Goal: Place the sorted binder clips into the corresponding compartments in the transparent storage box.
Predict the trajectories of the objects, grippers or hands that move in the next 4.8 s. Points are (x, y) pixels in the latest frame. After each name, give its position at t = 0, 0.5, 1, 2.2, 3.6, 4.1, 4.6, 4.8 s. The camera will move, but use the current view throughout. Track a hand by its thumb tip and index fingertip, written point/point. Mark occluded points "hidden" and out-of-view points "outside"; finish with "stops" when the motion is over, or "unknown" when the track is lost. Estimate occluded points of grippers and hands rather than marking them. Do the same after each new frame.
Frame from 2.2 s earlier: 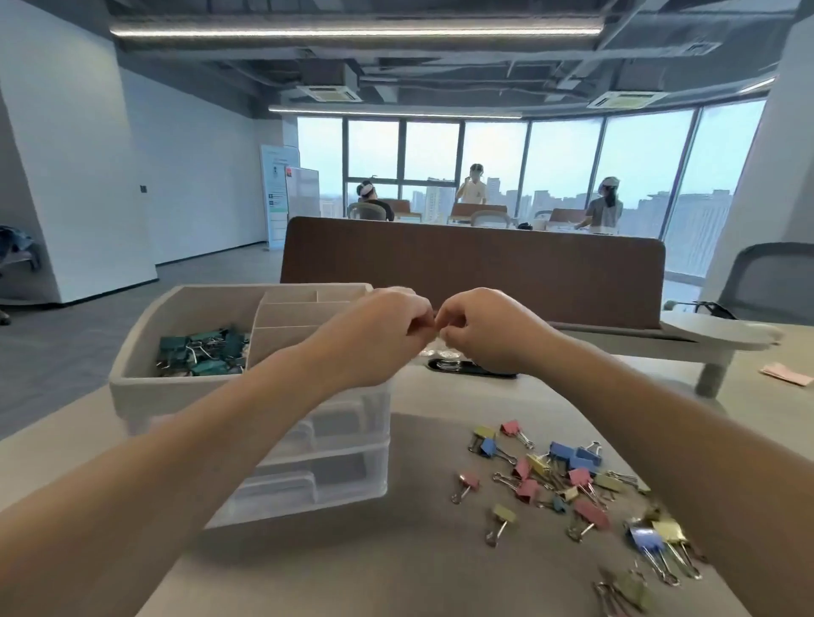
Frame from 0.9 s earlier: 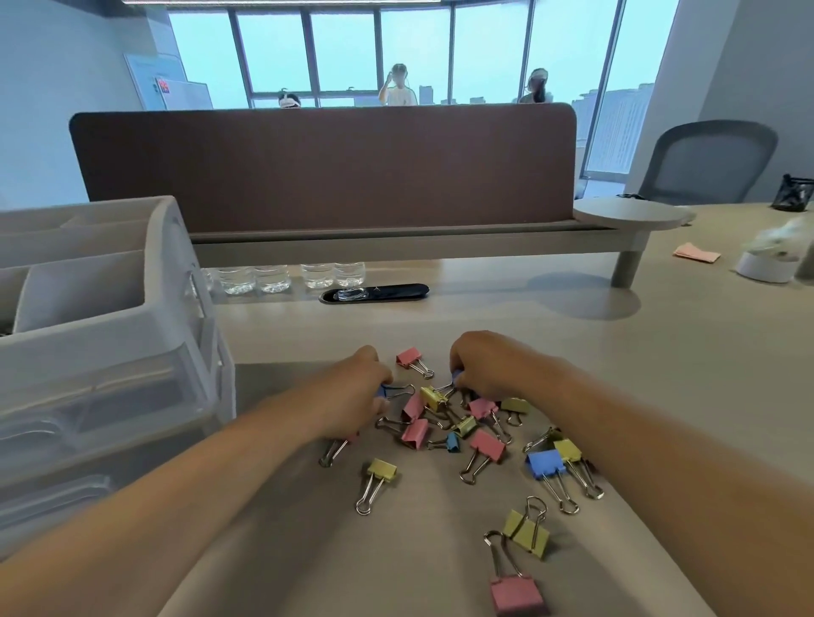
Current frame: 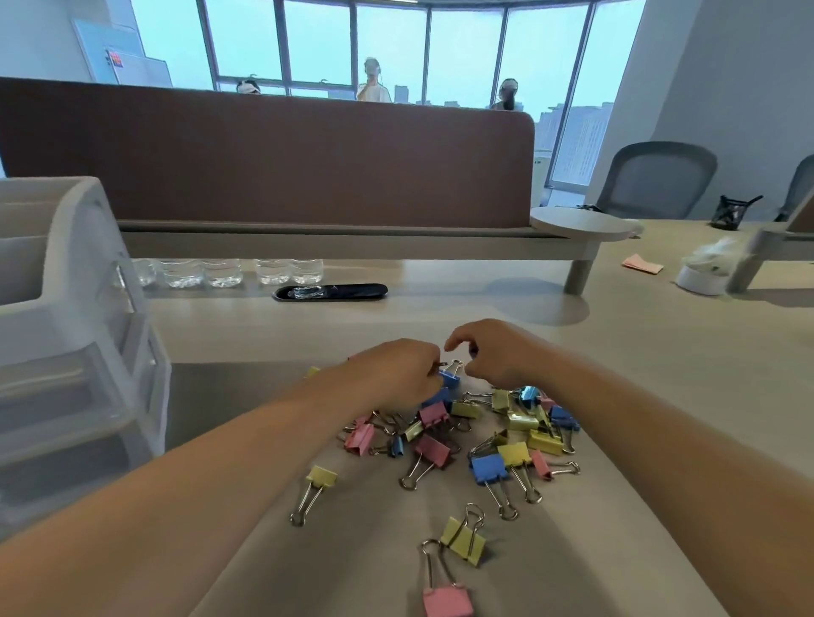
large blue binder clip: (488, 468) (488, 468) (488, 468) (476, 462) (504, 408) (470, 401) (447, 393) (419, 374)
bunch of blue binder clips: (472, 349) (460, 365) (490, 350) (560, 419) hidden (555, 376) (534, 360) (498, 369)
blue binder clip: (449, 378) (443, 383) (437, 344) hidden hidden hidden hidden hidden
left hand: (438, 374)/(431, 374) (442, 385)/(439, 379) (443, 349)/(448, 346) (485, 482)/(483, 448) (529, 432)/(505, 409) (494, 424)/(475, 402) (468, 408)/(450, 391) (443, 390)/(420, 379)
right hand: (466, 363)/(447, 350) (445, 385)/(439, 362) (478, 366)/(468, 346) (553, 428)/(548, 426) (543, 395)/(562, 410) (525, 385)/(541, 387) (505, 362)/(510, 364) (480, 358)/(484, 363)

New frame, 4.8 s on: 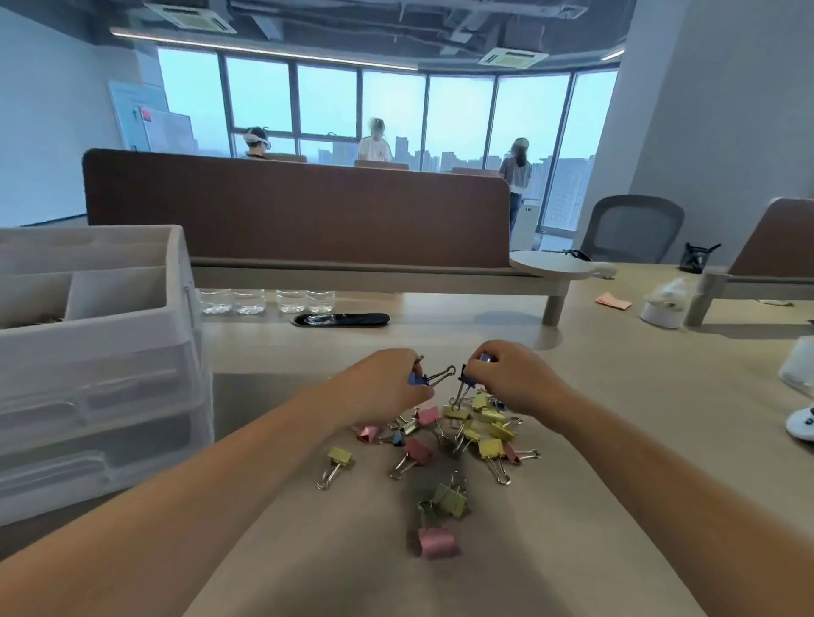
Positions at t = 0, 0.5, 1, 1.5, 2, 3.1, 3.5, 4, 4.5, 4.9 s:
large blue binder clip: (417, 378) (231, 294) (64, 217) hidden hidden hidden hidden hidden hidden hidden
bunch of blue binder clips: (476, 370) (273, 290) (108, 225) (127, 263) hidden (32, 272) stops
left hand: (435, 386)/(418, 380) (246, 294)/(226, 301) (77, 221)/(60, 224) (76, 265)/(64, 231) (84, 256)/(81, 255) (381, 370)/(370, 375) (394, 428)/(403, 424) (403, 440)/(403, 428) (391, 446)/(391, 437) (387, 442)/(388, 437)
right hand: (463, 364)/(467, 369) (252, 273)/(265, 286) (90, 214)/(115, 229) (106, 258)/(98, 234) (90, 256)/(81, 231) (402, 369)/(394, 372) (453, 403)/(443, 405) (456, 420)/(447, 427) (450, 414)/(441, 421) (442, 415)/(434, 422)

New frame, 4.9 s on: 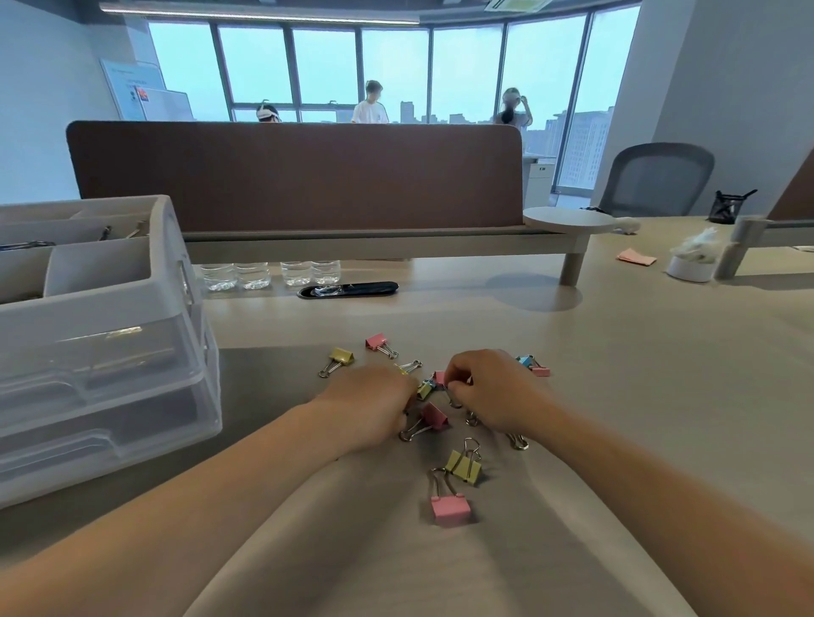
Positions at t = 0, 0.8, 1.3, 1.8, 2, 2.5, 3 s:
teal binder clip: (525, 361) (525, 361) (525, 361) (525, 361) (521, 355) (515, 340) (234, 318)
left hand: (396, 409)/(396, 404) (434, 373)/(420, 373) (436, 379)/(418, 379) (464, 352)/(465, 349) (468, 360)/(478, 351) (436, 385)/(452, 366) (250, 305)/(256, 306)
right hand: (453, 379)/(444, 387) (462, 369)/(454, 377) (503, 334)/(488, 343) (514, 357)/(514, 343) (516, 364)/(514, 348) (512, 347)/(505, 342) (309, 296)/(301, 298)

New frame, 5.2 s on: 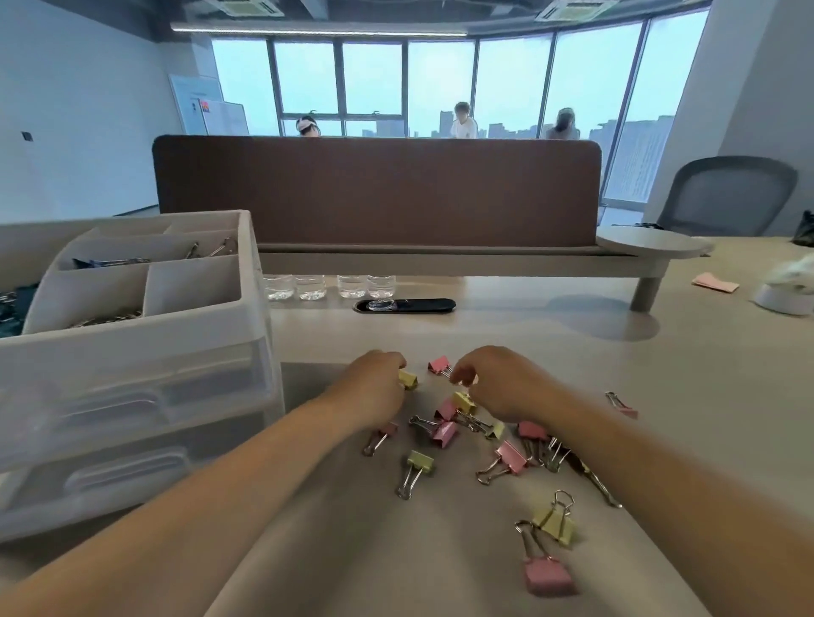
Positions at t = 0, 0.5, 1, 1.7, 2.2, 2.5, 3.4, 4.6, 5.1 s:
large yellow binder clip: (555, 525) (555, 525) (555, 525) (555, 525) (555, 525) (558, 518) (470, 399) hidden hidden
yellow binder clip: hidden (590, 462) (590, 462) (590, 462) (590, 462) (591, 458) (521, 362) (198, 193) (173, 185)
left hand: (391, 378)/(404, 359) (416, 373)/(408, 372) (428, 414)/(427, 409) (431, 451)/(430, 443) (572, 506)/(551, 477) (563, 517)/(559, 488) (456, 374)/(456, 385) (129, 224)/(146, 208) (148, 222)/(160, 213)
right hand: (476, 384)/(448, 377) (463, 409)/(453, 384) (502, 400)/(485, 383) (515, 417)/(502, 408) (598, 440)/(595, 427) (597, 466)/(590, 451) (485, 380)/(490, 375) (193, 196)/(213, 206) (175, 194)/(181, 200)

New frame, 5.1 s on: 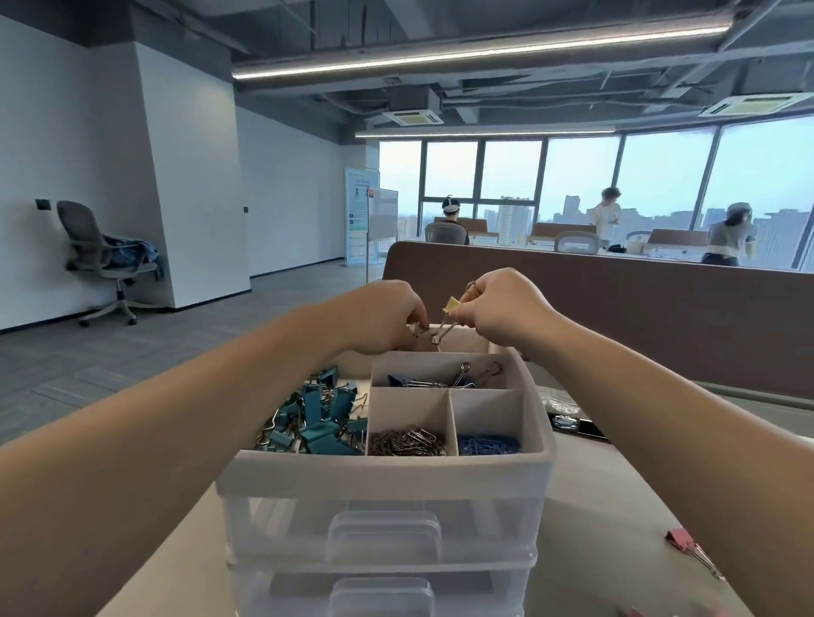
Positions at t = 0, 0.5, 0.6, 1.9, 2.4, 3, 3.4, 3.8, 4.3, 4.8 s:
left hand: (425, 336)/(428, 326) (375, 307)/(382, 308) (372, 309)/(379, 310) outside outside outside outside outside outside outside
right hand: (452, 315)/(460, 322) (409, 336)/(399, 320) (404, 340)/(392, 319) outside outside outside outside outside outside outside

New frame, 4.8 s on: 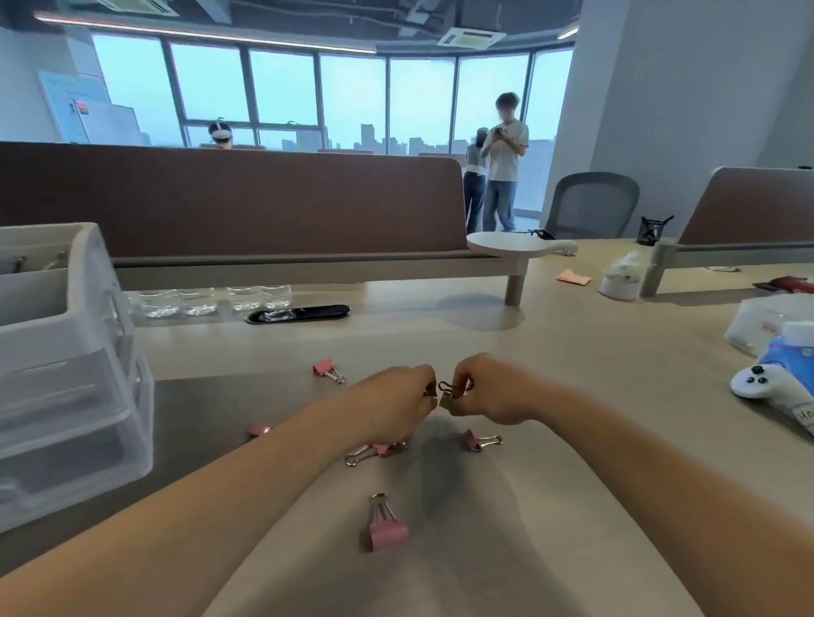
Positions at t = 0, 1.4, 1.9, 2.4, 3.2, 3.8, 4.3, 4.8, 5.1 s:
large pink binder clip: (388, 534) (388, 534) (388, 534) (388, 534) (388, 534) (388, 534) (395, 526) (378, 466) hidden
yellow binder clip: (448, 401) outside outside outside hidden hidden hidden hidden hidden
pink binder clip: (383, 448) (383, 448) (383, 448) (383, 448) (383, 448) (383, 448) (388, 442) (427, 411) (475, 429)
left hand: (433, 394)/(429, 388) outside outside outside outside (254, 379)/(259, 389) (397, 548)/(408, 498) (407, 484)/(389, 481) (400, 410)/(392, 402)
right hand: (444, 406)/(457, 398) outside/(29, 226) outside/(18, 237) outside (7, 210)/outside (308, 368)/(307, 374) (394, 440)/(373, 418) (423, 408)/(421, 402) (472, 425)/(463, 419)

